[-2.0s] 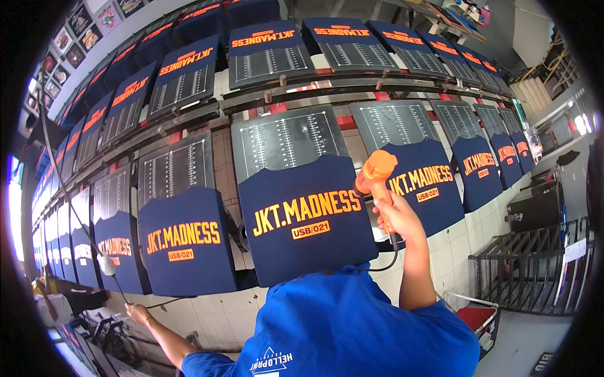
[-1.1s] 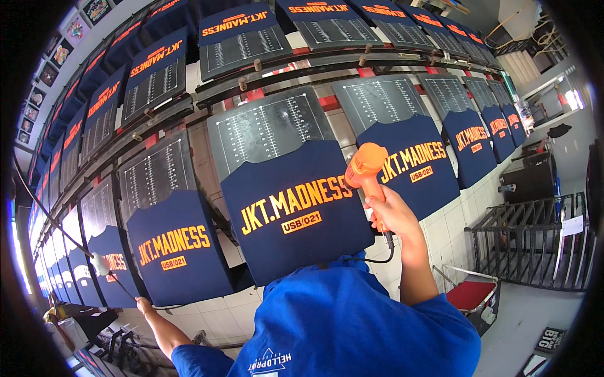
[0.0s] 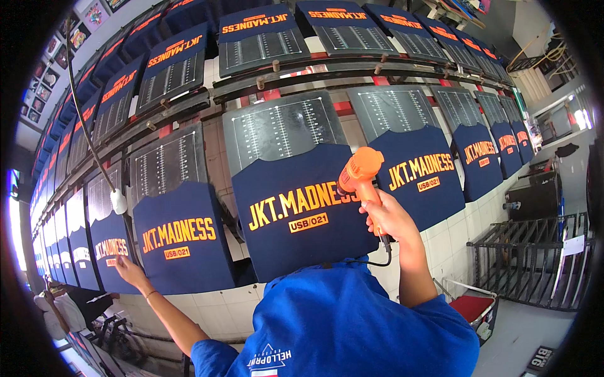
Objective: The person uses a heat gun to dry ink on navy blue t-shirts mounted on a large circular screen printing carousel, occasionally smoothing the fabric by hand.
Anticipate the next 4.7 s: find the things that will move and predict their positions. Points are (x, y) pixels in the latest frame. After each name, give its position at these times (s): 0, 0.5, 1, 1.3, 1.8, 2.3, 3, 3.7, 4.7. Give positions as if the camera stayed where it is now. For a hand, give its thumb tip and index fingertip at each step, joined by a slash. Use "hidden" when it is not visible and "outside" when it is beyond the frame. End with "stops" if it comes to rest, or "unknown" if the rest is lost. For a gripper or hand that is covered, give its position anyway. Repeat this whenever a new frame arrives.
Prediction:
orange heat gun: (363, 178) (345, 172) (347, 178) (358, 192) (342, 172) (338, 182) (334, 197) (330, 179) (309, 177)
left hand: (121, 256)/(116, 255) (290, 360)/(280, 346) (319, 266)/(328, 266) (233, 209)/(234, 204) (241, 238)/(246, 235) (242, 234)/(258, 233) (243, 236)/(256, 237) (247, 243)/(248, 242) (256, 238)/(261, 239)
right hand: (366, 204)/(362, 200) (347, 198)/(345, 193) (354, 209)/(351, 200) (362, 222)/(358, 213) (345, 200)/(342, 193) (344, 211)/(341, 204) (342, 228)/(338, 218) (337, 204)/(336, 201) (313, 205)/(312, 200)

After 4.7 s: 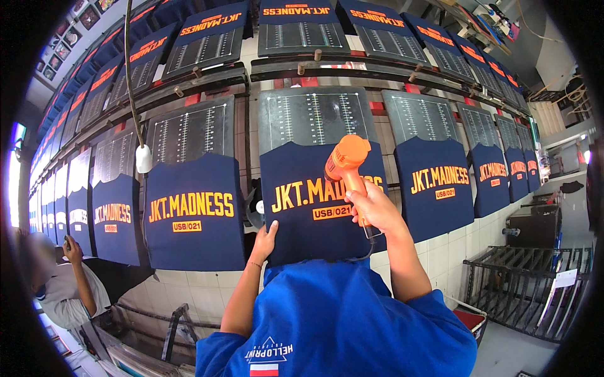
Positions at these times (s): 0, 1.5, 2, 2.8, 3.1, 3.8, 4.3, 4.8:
orange heat gun: (348, 166) (339, 168) (327, 169) (315, 193) (311, 173) (290, 175) (295, 192) (279, 197)
left hand: (276, 222)/(278, 223) (275, 222)/(278, 224) (275, 222)/(278, 224) (275, 223)/(279, 222) (275, 223)/(278, 221) (274, 223)/(269, 220) (230, 245)/(227, 245) (194, 249)/(194, 253)
right hand: (349, 193)/(347, 189) (343, 198)/(340, 192) (335, 199)/(331, 192) (325, 224)/(326, 219) (318, 205)/(318, 199) (300, 204)/(301, 198) (306, 223)/(306, 216) (290, 228)/(291, 221)

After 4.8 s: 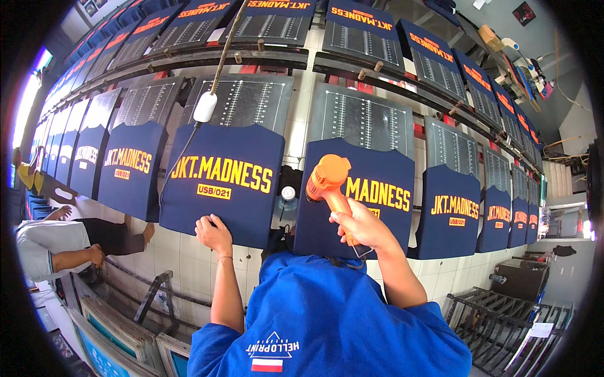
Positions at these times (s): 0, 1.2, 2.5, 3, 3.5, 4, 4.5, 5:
orange heat gun: (329, 184) (324, 184) (385, 206) (396, 207) (407, 212) (388, 209) (325, 196) (234, 172)
power cord with white socket: (205, 107) (205, 107) (205, 107) (205, 107) (205, 107) (205, 107) (205, 107) (125, 153)
left hand: (212, 216)/(211, 221) (212, 216)/(212, 221) (317, 219)/(310, 197) (324, 211)/(314, 189) (324, 218)/(313, 195) (328, 222)/(316, 200) (175, 178)/(158, 172) (121, 212)/(123, 215)
right hand: (334, 215)/(332, 210) (329, 216)/(330, 211) (382, 235)/(380, 228) (394, 234)/(392, 227) (403, 238)/(402, 228) (387, 239)/(384, 225) (326, 228)/(327, 214) (231, 202)/(239, 192)

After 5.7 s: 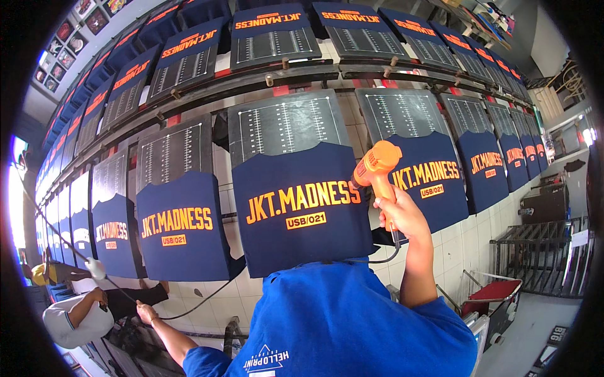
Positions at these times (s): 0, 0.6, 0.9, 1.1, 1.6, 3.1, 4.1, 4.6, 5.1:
orange heat gun: (377, 172) (370, 172) (381, 183) (381, 190) (363, 180) (331, 170) (322, 174) (326, 181) (324, 197)
power cord with white socket: (95, 269) (123, 232) (119, 233) (122, 239) (124, 245) (106, 221) (121, 203) stops
left hand: (133, 299)/(139, 303) (146, 282)/(146, 285) (151, 283)/(152, 287) (153, 284)/(155, 288) (158, 291)/(159, 292) (131, 273)/(128, 277) (147, 259)/(141, 260) stops
right hand: (377, 201)/(375, 193) (372, 204)/(369, 196) (380, 216)/(379, 207) (381, 223)/(380, 215) (365, 213)/(363, 202) (330, 203)/(330, 193) (319, 205)/(320, 196) (322, 215)/(325, 204) (325, 231)/(325, 220)

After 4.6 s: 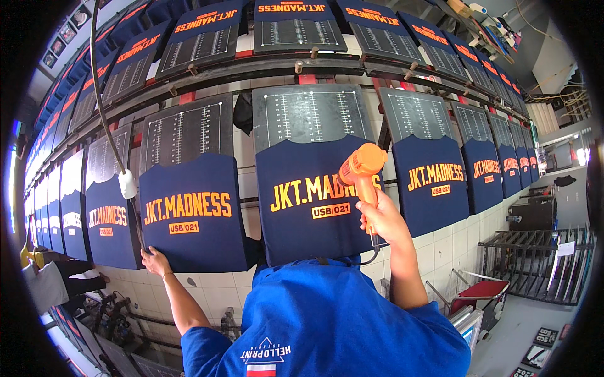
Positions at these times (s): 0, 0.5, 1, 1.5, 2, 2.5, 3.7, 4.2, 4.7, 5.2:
orange heat gun: (363, 173) (360, 188) (348, 165) (336, 186) (330, 178) (326, 176) (312, 167) (305, 170) (314, 191) (299, 195)
power cord with white socket: (127, 184) (129, 187) (132, 174) (134, 175) (135, 174) (134, 174) (146, 151) stops
left hand: (149, 246)/(140, 249) (149, 246)/(141, 249) (148, 247)/(142, 247) (151, 246)/(141, 247) (153, 246)/(142, 247) (153, 245)/(141, 246) (178, 255)/(166, 262) (183, 253)/(170, 259) (156, 251)/(148, 258) (159, 251)/(152, 266)
right hand: (359, 205)/(359, 195) (361, 221)/(359, 210) (348, 198)/(349, 193) (341, 220)/(340, 210) (335, 211)/(335, 203) (329, 211)/(328, 201) (318, 203)/(315, 192) (312, 202)/(312, 195) (319, 226)/(317, 214) (304, 231)/(306, 218)

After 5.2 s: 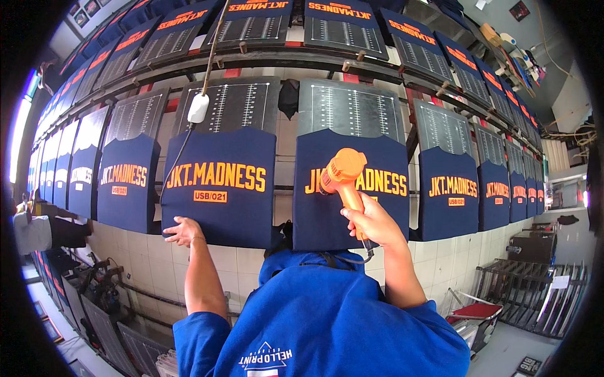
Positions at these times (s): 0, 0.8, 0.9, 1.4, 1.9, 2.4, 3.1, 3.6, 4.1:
orange heat gun: (343, 178) (336, 155) (337, 162) (323, 177) (330, 155) (331, 184) (371, 193) (383, 194) (397, 193)
left hand: (174, 219)/(163, 233) (177, 218)/(166, 232) (177, 218)/(166, 232) (177, 218)/(167, 231) (177, 218)/(167, 231) (177, 217)/(166, 230) (180, 217)/(166, 225) (283, 221)/(273, 201) (330, 190)/(323, 168)
right hand: (344, 212)/(344, 201) (337, 189)/(337, 180) (339, 197)/(339, 188) (329, 214)/(329, 203) (331, 190)/(332, 183) (340, 219)/(341, 212) (370, 228)/(371, 222) (378, 227)/(378, 215) (386, 222)/(387, 215)

